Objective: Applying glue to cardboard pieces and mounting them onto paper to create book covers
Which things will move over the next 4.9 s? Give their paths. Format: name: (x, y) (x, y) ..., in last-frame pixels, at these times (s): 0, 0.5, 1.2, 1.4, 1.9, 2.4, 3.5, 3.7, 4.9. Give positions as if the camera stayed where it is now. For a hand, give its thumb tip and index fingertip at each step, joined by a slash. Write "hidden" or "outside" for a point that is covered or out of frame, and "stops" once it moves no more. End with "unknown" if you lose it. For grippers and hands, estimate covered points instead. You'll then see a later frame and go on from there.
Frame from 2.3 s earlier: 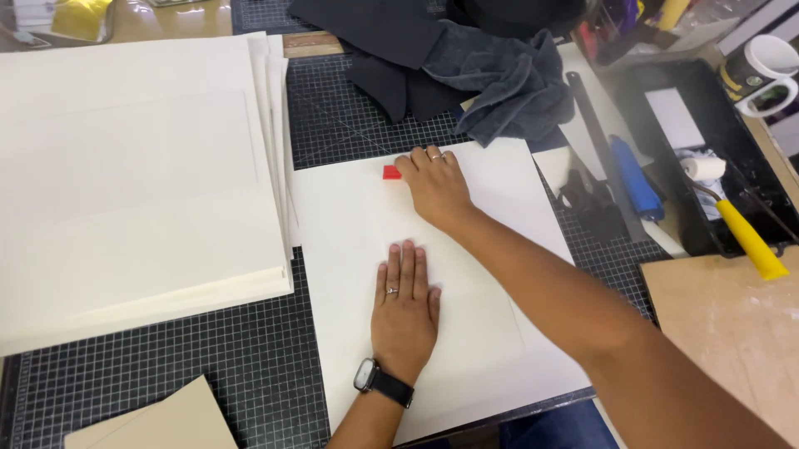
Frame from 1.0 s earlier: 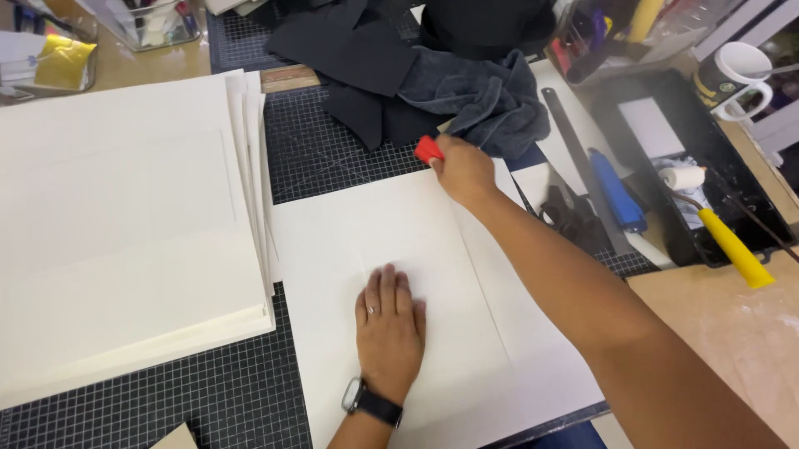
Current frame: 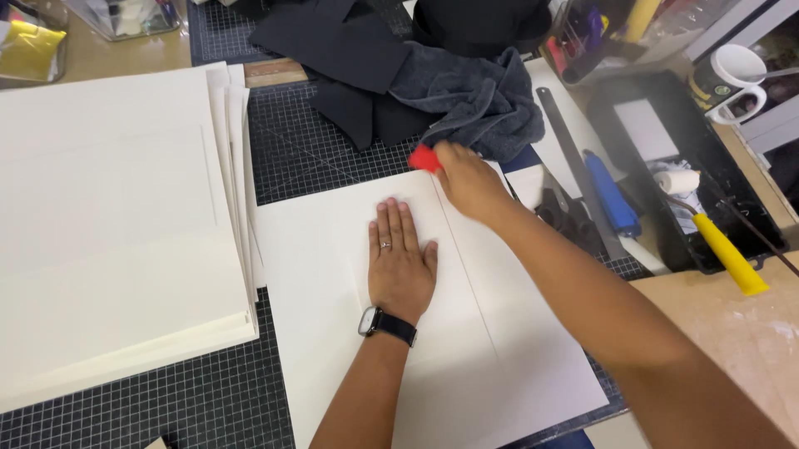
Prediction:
red plastic squeegee: (427, 158) (410, 164) (338, 188) (355, 178) (383, 187) (358, 228) outside outside (359, 270)
white sheet with long cardboard strip: (418, 312) (426, 313) (414, 313) (414, 313) (421, 319) (417, 321) (412, 327) (410, 332) (405, 346)
left hand: (435, 243)/(405, 208) (436, 265)/(412, 227) (424, 275)/(403, 238) (422, 277)/(399, 237) (395, 287)/(367, 248) (360, 284)/(337, 248) (320, 302)/(303, 266) (330, 327)/(315, 287) (344, 409)/(330, 360)
right hand: (439, 172)/(439, 162) (422, 167)/(417, 160) (352, 189)/(343, 181) (369, 182)/(366, 176) (403, 191)/(397, 188) (377, 231)/(367, 225) outside outside (367, 295)/(377, 277)

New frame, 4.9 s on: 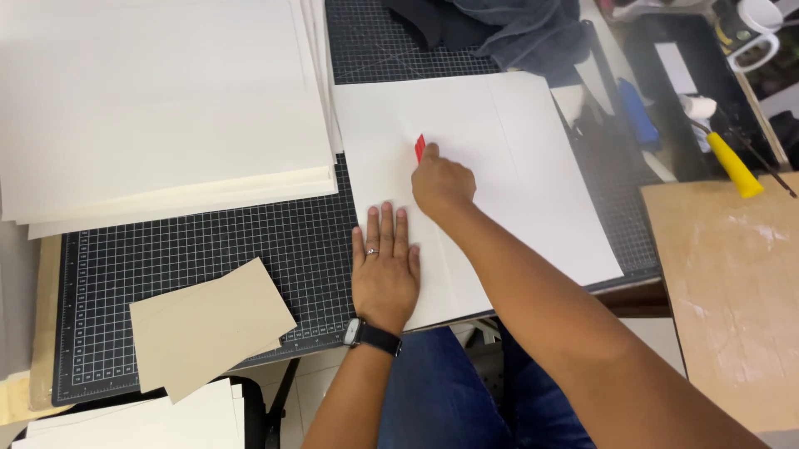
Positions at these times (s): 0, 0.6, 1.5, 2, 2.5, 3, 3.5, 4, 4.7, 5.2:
red plastic squeegee: (421, 150) (397, 58) (419, 140) (417, 115) (431, 209) (446, 265) (462, 309) (577, 271) (516, 223) (496, 206)
left hand: (415, 247)/(401, 211) (414, 246)/(398, 204) (418, 243)/(405, 202) (418, 243)/(407, 204) (414, 247)/(399, 210) (415, 247)/(401, 210) (419, 249)/(406, 214) (417, 248)/(405, 211) (485, 274)/(469, 234) (472, 276)/(450, 233)
right hand: (428, 170)/(434, 161) (397, 69)/(408, 65) (451, 141)/(423, 130) (450, 128)/(423, 108) (454, 215)/(436, 209) (466, 264)/(453, 262) (480, 312)/(468, 303) (594, 278)/(582, 266) (537, 223)/(525, 222) (514, 207)/(503, 206)

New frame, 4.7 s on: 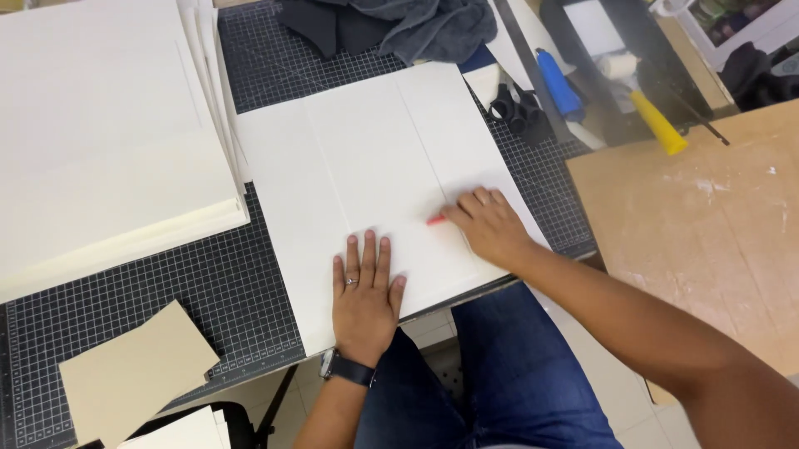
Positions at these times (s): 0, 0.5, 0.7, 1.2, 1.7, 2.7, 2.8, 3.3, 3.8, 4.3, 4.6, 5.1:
red plastic squeegee: (438, 220) (413, 207) (412, 240) (376, 229) (359, 234) (379, 119) (387, 139) (368, 122) (340, 143) (330, 112) (435, 199) (375, 50)
left hand: (404, 278)/(386, 240) (391, 283)/(365, 243) (364, 275)/(341, 238) (349, 276)/(330, 240) (346, 277)/(326, 242) (404, 227)/(384, 189) (409, 211)/(388, 175) (416, 196)/(396, 163) (417, 194)/(397, 168) (411, 193)/(394, 169) (405, 193)/(382, 158) (406, 189)/(381, 154)
right hand: (457, 217)/(449, 217) (429, 206)/(422, 206) (431, 242)/(419, 238) (393, 231)/(384, 226) (378, 231)/(370, 228) (411, 120)/(384, 116) (407, 141)/(396, 139) (388, 133)/(376, 123) (365, 153)/(349, 144) (350, 118)/(333, 112) (457, 199)/(448, 202) (396, 57)/(385, 51)

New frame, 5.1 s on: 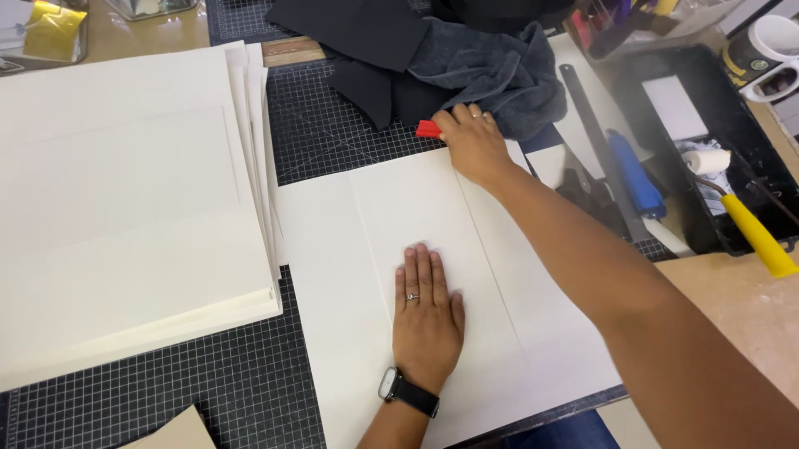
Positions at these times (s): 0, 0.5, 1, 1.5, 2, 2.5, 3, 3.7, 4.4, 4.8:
red plastic squeegee: (432, 128) (427, 151) (417, 161) (357, 195) (380, 277) (497, 399) (490, 384) (621, 284) stops
white sheet with long cardboard strip: (437, 293) (437, 291) (439, 295) (431, 297) (434, 301) (438, 302) (435, 308) (436, 311) (481, 394) (471, 405)
left hand: (459, 293)/(434, 252) (458, 294)/(435, 253) (442, 298)/(418, 256) (406, 313)/(381, 272) (351, 317)/(333, 278) (420, 356)/(398, 313) (431, 371)/(412, 326) outside outside outside
right hand: (452, 132)/(440, 125) (456, 157)/(433, 144) (447, 171)/(427, 154) (387, 194)/(364, 186) (399, 285)/(386, 276) (520, 406)/(509, 397) (509, 395)/(500, 383) (523, 327)/(520, 296) (548, 448)/(541, 398) outside

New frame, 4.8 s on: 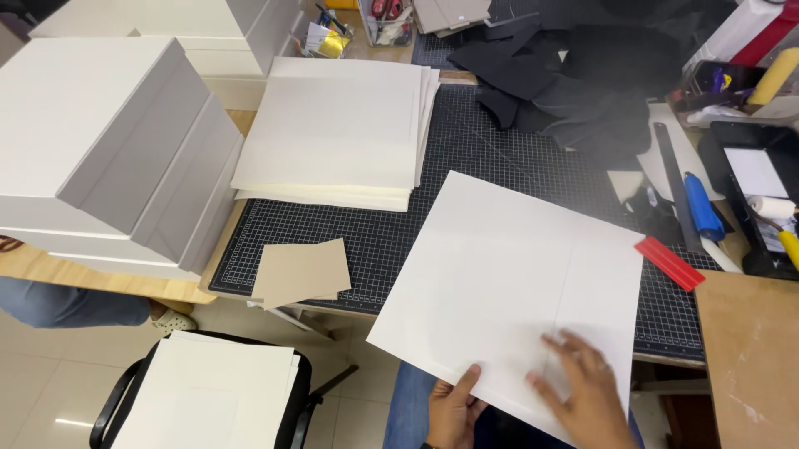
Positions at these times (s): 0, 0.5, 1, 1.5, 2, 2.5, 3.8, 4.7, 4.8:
white sheet with long cardboard strip: (518, 306) (530, 234) (464, 29) (371, 140) (333, 137) stops
white sheet with cardboard square: (206, 402) (206, 402) (206, 402) (206, 402) (206, 402) (181, 423) (338, 305) (520, 256) (520, 255)
left hand: (476, 368)/(467, 355) (506, 356)/(507, 326) (402, 366)/(399, 350) (324, 384)/(324, 377) (287, 384)/(260, 374) (282, 371)/(270, 350) (114, 243)/(79, 252) (318, 311)/(325, 228) (319, 307)/(335, 232)
right hand: (531, 385)/(541, 342) (611, 306)/(577, 284) outside (421, 149)/(424, 141) (414, 180)/(420, 157) (404, 247)/(411, 220) (480, 333)/(472, 315) (611, 318)/(610, 310) (611, 315)/(610, 309)

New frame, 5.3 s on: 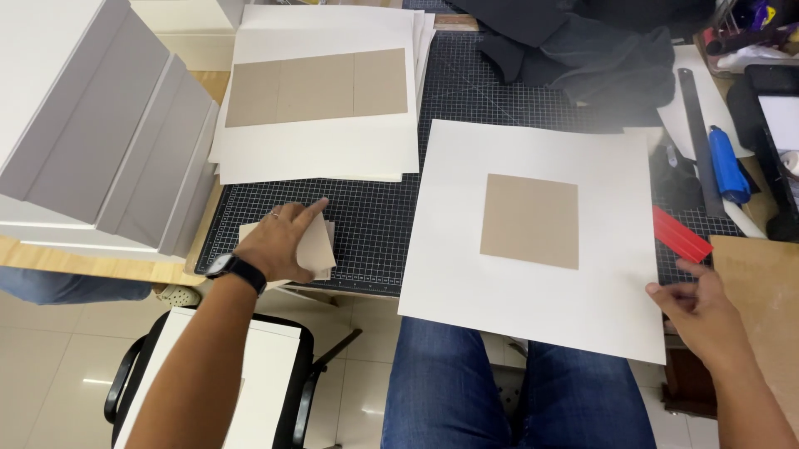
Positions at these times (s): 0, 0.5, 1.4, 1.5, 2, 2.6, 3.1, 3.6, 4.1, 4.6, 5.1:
small tan cardboard piece: (295, 244) (531, 289) outside outside outside (795, 337) outside (798, 343) outside outside outside
left hand: (311, 281)/(324, 199) (552, 277)/(501, 178) outside outside outside (796, 319)/(792, 263) outside/(795, 267) outside/(792, 275) outside outside outside
right hand: (653, 286)/(679, 267) (587, 368)/(580, 264) outside outside outside outside outside outside outside outside outside

